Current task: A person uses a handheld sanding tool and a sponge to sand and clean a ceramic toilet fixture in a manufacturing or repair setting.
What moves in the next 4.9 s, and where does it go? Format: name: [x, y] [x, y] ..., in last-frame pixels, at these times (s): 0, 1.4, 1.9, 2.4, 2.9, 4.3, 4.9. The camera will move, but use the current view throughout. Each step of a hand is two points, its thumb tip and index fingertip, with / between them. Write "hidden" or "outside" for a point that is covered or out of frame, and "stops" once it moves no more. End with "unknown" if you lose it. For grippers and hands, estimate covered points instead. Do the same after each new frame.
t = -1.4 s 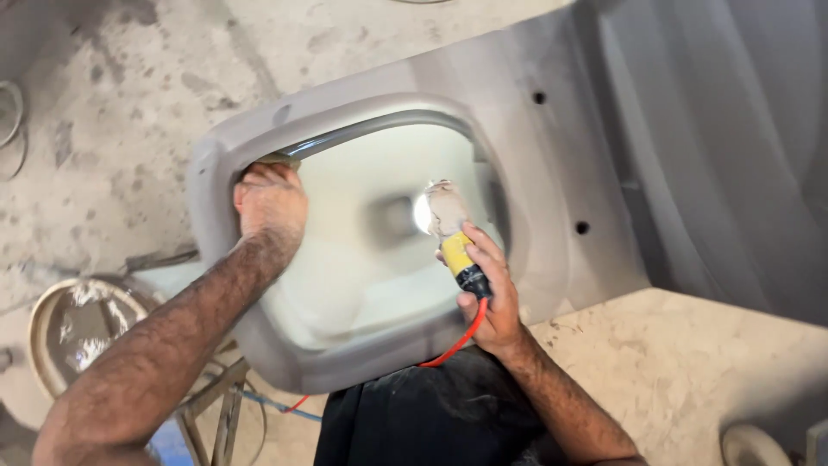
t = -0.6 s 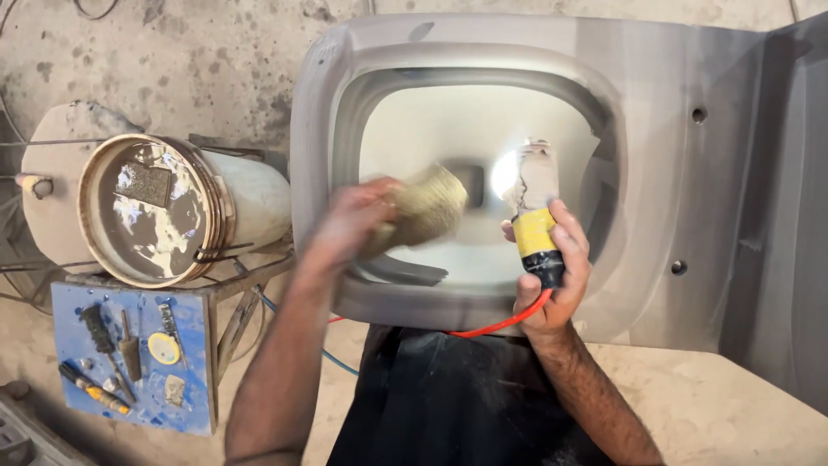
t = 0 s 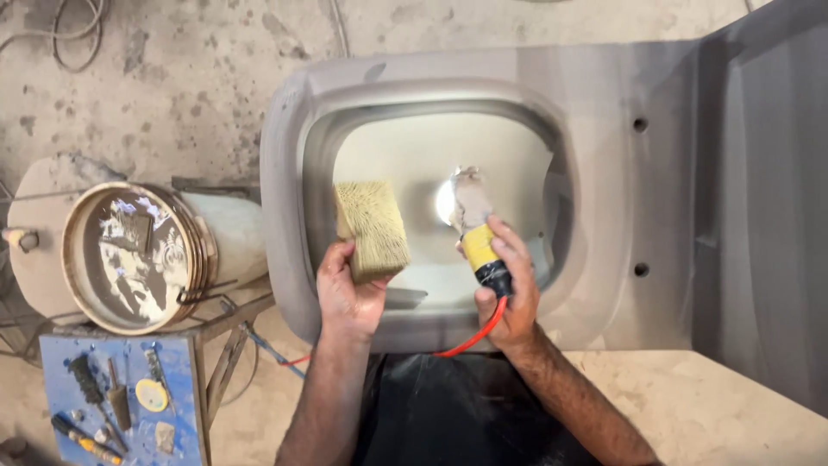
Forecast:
yellow sponge: [371, 229] [77, 220] [124, 205] [49, 144] [457, 83] [106, 198] hidden
yellow-taped hand lamp with red cord: [475, 233] [381, 221] [377, 244] [441, 232] [506, 277] [447, 242] [444, 235]
grey ceramic toilet: [459, 205] [433, 180] [467, 195] [458, 184] [438, 209] stops
left hand: [346, 240]/[349, 230] [87, 210]/[60, 192] [134, 211]/[117, 200] [44, 141]/[66, 110] [438, 122]/[465, 88] [118, 214]/[83, 196] [138, 232]/[117, 228]
right hand: [483, 289]/[494, 237] [355, 264]/[368, 242] [357, 264]/[381, 245] [413, 284]/[455, 235] [474, 311]/[516, 268] [414, 285]/[435, 245] [421, 283]/[432, 252]

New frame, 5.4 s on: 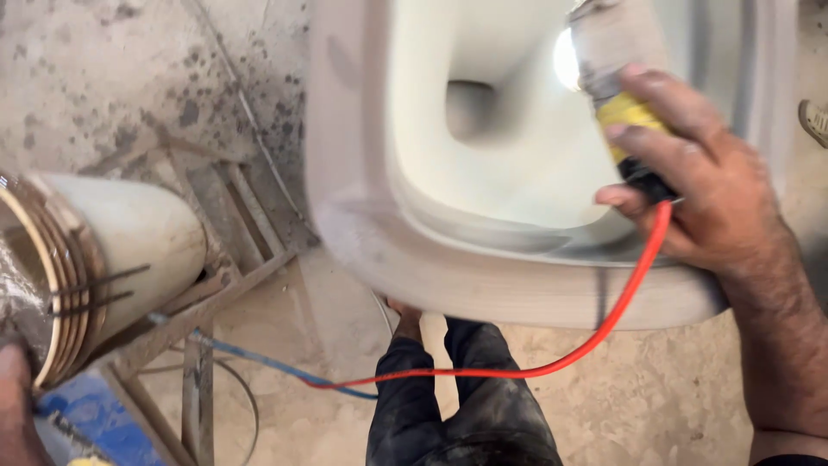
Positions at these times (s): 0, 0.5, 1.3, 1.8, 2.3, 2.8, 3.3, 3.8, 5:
yellow-taped hand lamp with red cord: [625, 101] [617, 65] [642, 85] [674, 35] [656, 45] outside [691, 8] [709, 13] [786, 25]
left hand: [18, 336]/[41, 339] [162, 191]/[147, 125] outside [469, 95]/[456, 66] outside [452, 12]/outside outside outside [424, 179]/[394, 185]
right hand: [593, 200]/[613, 127] [575, 177]/[591, 95] [602, 196]/[608, 124] [631, 192]/[655, 102] [623, 200]/[635, 111] [643, 142]/[672, 62] [647, 145]/[671, 70] [652, 158]/[684, 71] [709, 125]/[789, 30]

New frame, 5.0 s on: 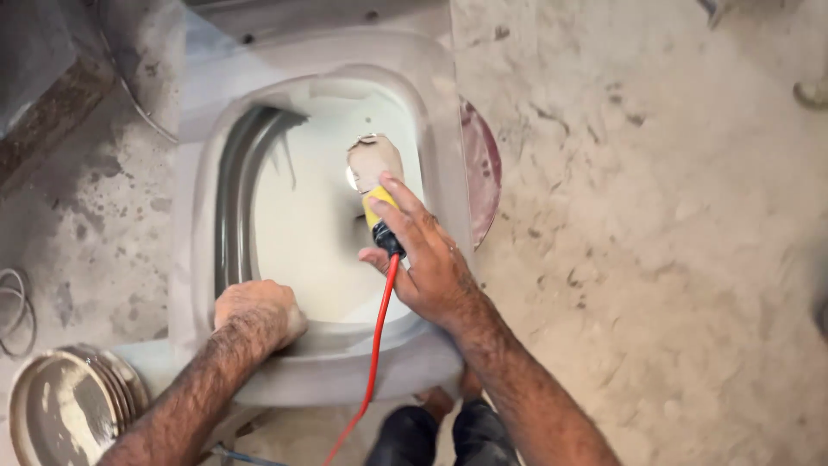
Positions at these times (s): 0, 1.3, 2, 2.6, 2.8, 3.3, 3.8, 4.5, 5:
yellow sponge: hidden [105, 409] [140, 289] [302, 132] [315, 157] [334, 146] [355, 155] [364, 161] [398, 169]
yellow-taped hand lamp with red cord: [376, 194] [351, 242] [360, 233] [382, 212] [379, 212] [389, 212] [404, 196] [397, 311] [401, 292]
left hand: [282, 305]/[268, 312] [121, 398]/[111, 397] [115, 331]/[128, 297] [307, 136]/[287, 123] [304, 139]/[310, 137] [346, 138]/[314, 131] [342, 150]/[351, 147] [367, 163]/[356, 146] [406, 153]/[404, 142]
right hand: [360, 259]/[373, 199] [360, 283]/[361, 239] [356, 288]/[365, 234] [375, 272]/[377, 221] [372, 271]/[372, 220] [373, 258]/[387, 209] [392, 236]/[419, 190] [379, 367]/[400, 319] [389, 347]/[411, 299]

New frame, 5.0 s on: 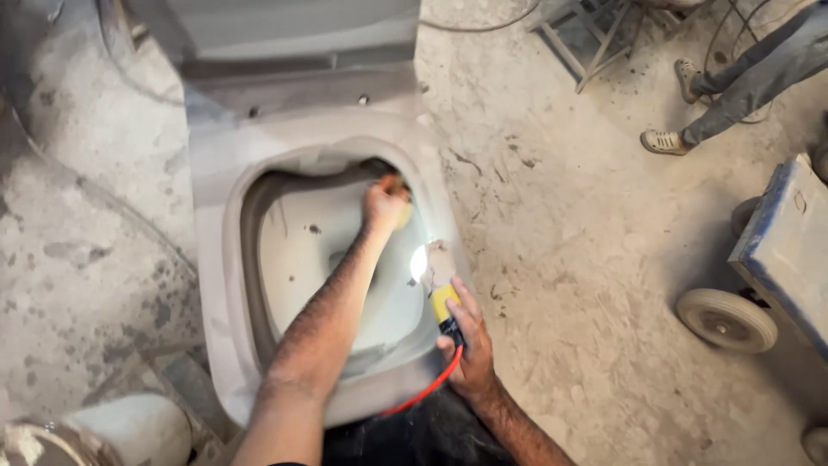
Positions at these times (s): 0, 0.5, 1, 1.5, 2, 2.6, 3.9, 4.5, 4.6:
yellow sponge: [399, 205] [164, 351] outside [192, 382] [353, 216] [425, 243] [401, 168] [340, 229] [333, 209]
yellow-taped hand lamp with red cord: [442, 293] [419, 311] [397, 290] [391, 269] [444, 252] [449, 242] [491, 234] [464, 236] [463, 236]
left hand: [405, 190]/[401, 181] [170, 370]/[141, 325] outside outside [337, 228]/[350, 199] [429, 256]/[429, 252] [413, 177]/[403, 166] [305, 235]/[340, 212] [285, 222]/[323, 200]
right hand: [439, 338]/[450, 298] [419, 362]/[428, 318] [395, 324]/[398, 291] [387, 309]/[402, 273] [426, 293]/[455, 259] [435, 291]/[467, 261] [477, 282]/[519, 241] [476, 291]/[500, 239] [474, 290]/[500, 240]

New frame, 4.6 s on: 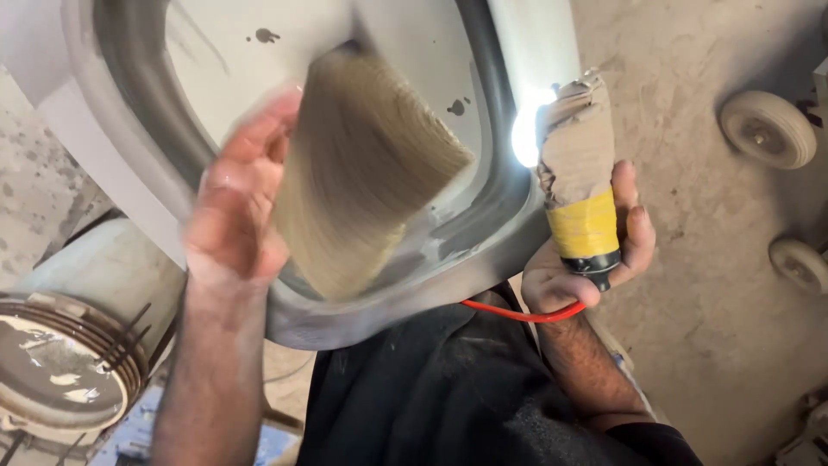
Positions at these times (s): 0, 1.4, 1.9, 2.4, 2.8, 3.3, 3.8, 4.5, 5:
yellow sponge: [365, 168] [297, 219] [182, 289] [38, 376] outside outside [111, 144] [426, 145] [185, 217]
yellow-taped hand lamp with red cord: [578, 188] [510, 167] [440, 243] [384, 271] [388, 178] [420, 80] [402, 100] [433, 117] [290, 174]
grey ceramic toilet: [317, 97] [317, 97] [317, 97] [317, 97] [302, 61] [296, 127] [311, 98] [305, 121] [305, 121]
left hand: [274, 218]/[336, 136] [241, 300]/[243, 269] unknown
right hand: [592, 295]/[648, 212] [543, 239]/[543, 165] [453, 278]/[457, 213] [414, 315]/[403, 249] [445, 244]/[421, 134] [467, 133]/[447, 42] [461, 159]/[417, 72] [466, 202]/[475, 108] [360, 226]/[319, 152]

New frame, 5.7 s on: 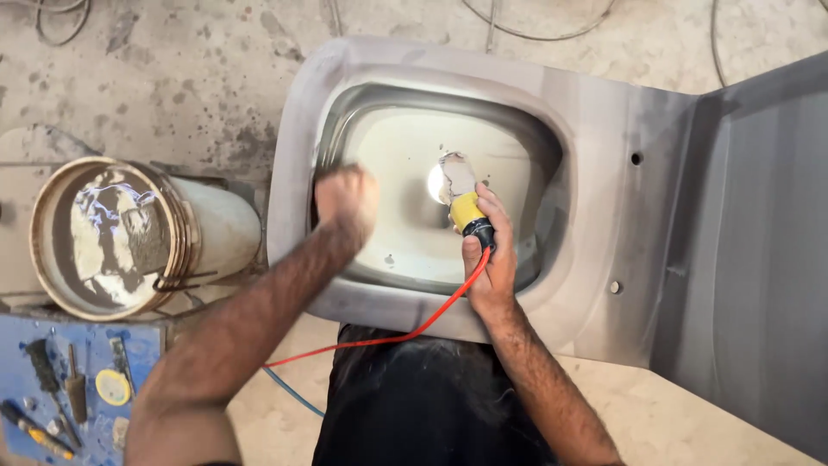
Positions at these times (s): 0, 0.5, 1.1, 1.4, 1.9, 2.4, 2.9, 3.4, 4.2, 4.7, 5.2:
yellow sponge: [336, 175] [111, 213] [134, 230] [135, 219] [475, 153] [492, 116] [448, 133] [501, 189] [482, 206] [259, 225] [98, 239]
yellow-taped hand lamp with red cord: [464, 203] [447, 201] [477, 191] [478, 208] [512, 227] [526, 224] [518, 229] [554, 238] [547, 236] [509, 230] [496, 228]
grey ceramic toilet: [466, 192] [466, 192] [466, 192] [466, 192] [449, 178] [433, 165] stops
left hand: [357, 199]/[356, 178] [122, 215]/[93, 212] [136, 239]/[126, 239] [139, 212]/[120, 212] [444, 172]/[477, 150] [503, 138]/[505, 97] [426, 118]/[453, 105] [499, 201]/[512, 177] [467, 218]/[485, 195] [321, 242]/[324, 238] [100, 246]/[77, 232]
right hand: [469, 236]/[480, 199] [448, 226]/[462, 196] [464, 211]/[485, 190] [461, 230]/[481, 216] [485, 248]/[517, 230] [488, 248]/[523, 233] [494, 259]/[532, 236] [508, 282]/[569, 265] [505, 282]/[561, 262] [504, 282]/[539, 242] [494, 255]/[525, 228]

